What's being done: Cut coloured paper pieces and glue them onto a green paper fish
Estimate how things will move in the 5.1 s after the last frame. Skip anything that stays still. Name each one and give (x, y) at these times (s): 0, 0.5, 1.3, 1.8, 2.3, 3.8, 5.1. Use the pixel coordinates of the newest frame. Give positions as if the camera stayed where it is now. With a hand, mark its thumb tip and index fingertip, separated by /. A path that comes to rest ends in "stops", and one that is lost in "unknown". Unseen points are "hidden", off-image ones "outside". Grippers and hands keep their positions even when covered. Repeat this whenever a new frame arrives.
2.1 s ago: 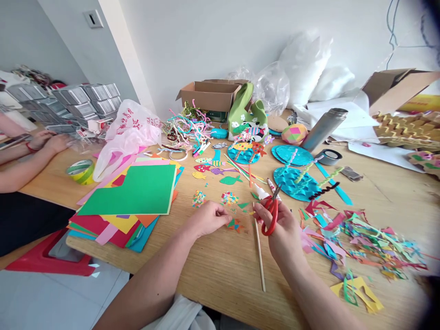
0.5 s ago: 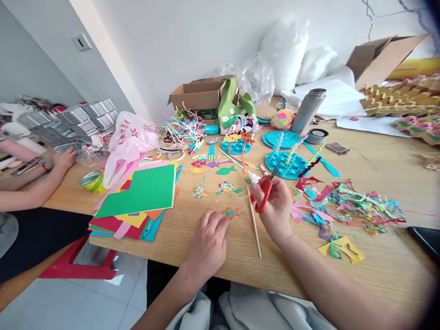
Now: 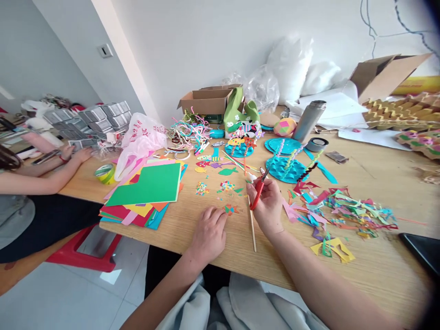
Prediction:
red-handled scissors: (258, 190) (255, 191) (216, 241) (242, 202) (262, 187) (240, 200) (235, 201)
left hand: (221, 228)/(232, 216) (221, 228)/(231, 217) (185, 224)/(176, 211) (200, 210)/(203, 209) (226, 187)/(227, 196) (225, 212)/(222, 209) (225, 210)/(226, 204)
right hand: (247, 186)/(256, 186) (243, 188)/(253, 187) (217, 240)/(220, 239) (236, 204)/(239, 202) (254, 189)/(256, 192) (240, 203)/(241, 201) (235, 204)/(237, 204)

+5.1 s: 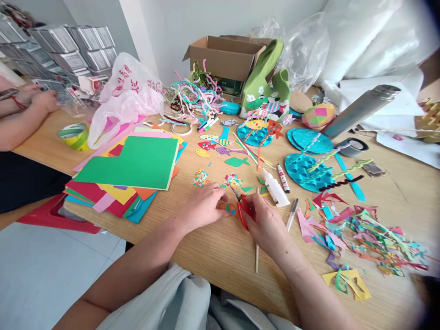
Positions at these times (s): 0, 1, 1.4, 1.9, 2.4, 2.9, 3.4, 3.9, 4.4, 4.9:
red-handled scissors: (242, 204) (257, 202) (255, 204) (254, 204) (256, 203) (256, 202) (264, 197) (258, 199) (260, 199) (263, 198)
orange paper fish with green and blue patches: (230, 209) (235, 204) (235, 206) (235, 207) (235, 204) (236, 203) (233, 193) (236, 195) stops
left hand: (227, 212)/(228, 204) (236, 211)/(237, 196) (235, 207)/(238, 194) (235, 206)/(239, 192) (237, 200)/(238, 188) (236, 206)/(239, 189) (228, 192)/(229, 181) (232, 197)/(232, 185) (233, 195)/(232, 187) (225, 179)/(223, 184)
right hand: (242, 208)/(244, 209) (240, 206)/(250, 201) (237, 208)/(248, 202) (238, 209)/(249, 202) (240, 206)/(249, 199) (242, 205)/(248, 199) (247, 198)/(254, 196) (243, 204)/(250, 197) (243, 202)/(251, 196) (244, 202)/(254, 197)

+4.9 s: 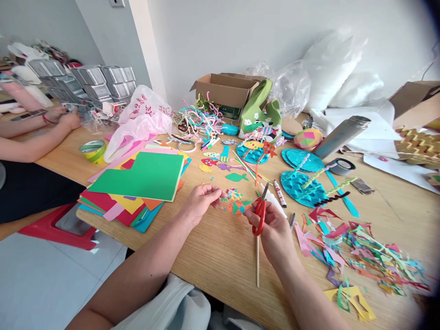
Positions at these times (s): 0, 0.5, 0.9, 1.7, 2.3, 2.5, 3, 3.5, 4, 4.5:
orange paper fish with green and blue patches: (236, 207) (235, 207) (237, 211) (238, 216) (237, 218) (237, 218) (237, 218) (236, 218) (238, 214) (242, 211)
left hand: (226, 191)/(224, 196) (229, 197)/(227, 187) (241, 215)/(240, 199) (243, 217)/(241, 205) (243, 217)/(241, 206) (243, 218)/(241, 207) (242, 219)/(240, 206) (242, 219)/(240, 206) (238, 207)/(236, 198) (240, 213)/(242, 215)
right hand: (244, 213)/(253, 209) (243, 215)/(252, 208) (239, 217)/(248, 210) (242, 217)/(247, 209) (242, 217)/(243, 209) (243, 217)/(244, 210) (242, 217)/(243, 210) (241, 218)/(243, 212) (243, 216)/(248, 209) (243, 215)/(254, 210)

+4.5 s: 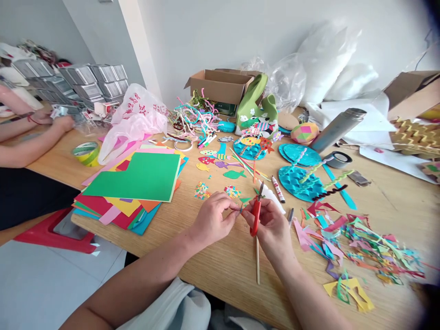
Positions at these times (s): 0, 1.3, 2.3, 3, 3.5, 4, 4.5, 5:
left hand: (238, 211)/(240, 213) (233, 212)/(234, 217) (234, 211)/(235, 216) (235, 212)/(236, 217) (235, 212)/(236, 217) (231, 212)/(233, 217) (234, 212)/(236, 215) (231, 212)/(233, 218)

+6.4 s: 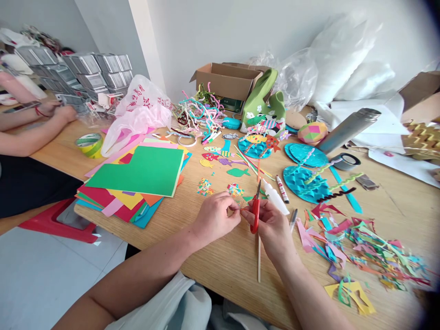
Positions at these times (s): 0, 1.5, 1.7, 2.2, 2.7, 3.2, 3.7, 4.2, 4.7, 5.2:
red-handled scissors: (256, 208) (254, 209) (254, 209) (258, 208) (259, 208) (245, 213) (243, 211) stops
orange paper fish with green and blue patches: (241, 207) (241, 207) (241, 207) (240, 209) (239, 208) (232, 191) stops
left hand: (235, 210)/(236, 214) (235, 210)/(235, 214) (235, 210)/(236, 214) (241, 209)/(244, 199) (243, 213)/(239, 212) (237, 195)/(235, 196) (238, 195)/(233, 193) (237, 196)/(235, 197) stops
right hand: (243, 210)/(249, 206) (241, 212)/(247, 207) (240, 213)/(247, 206) (243, 214)/(248, 204) (245, 213)/(249, 205) (238, 214)/(245, 210) (239, 213)/(245, 212) (239, 214)/(244, 213) (239, 215)/(243, 214) (236, 214)/(244, 217)

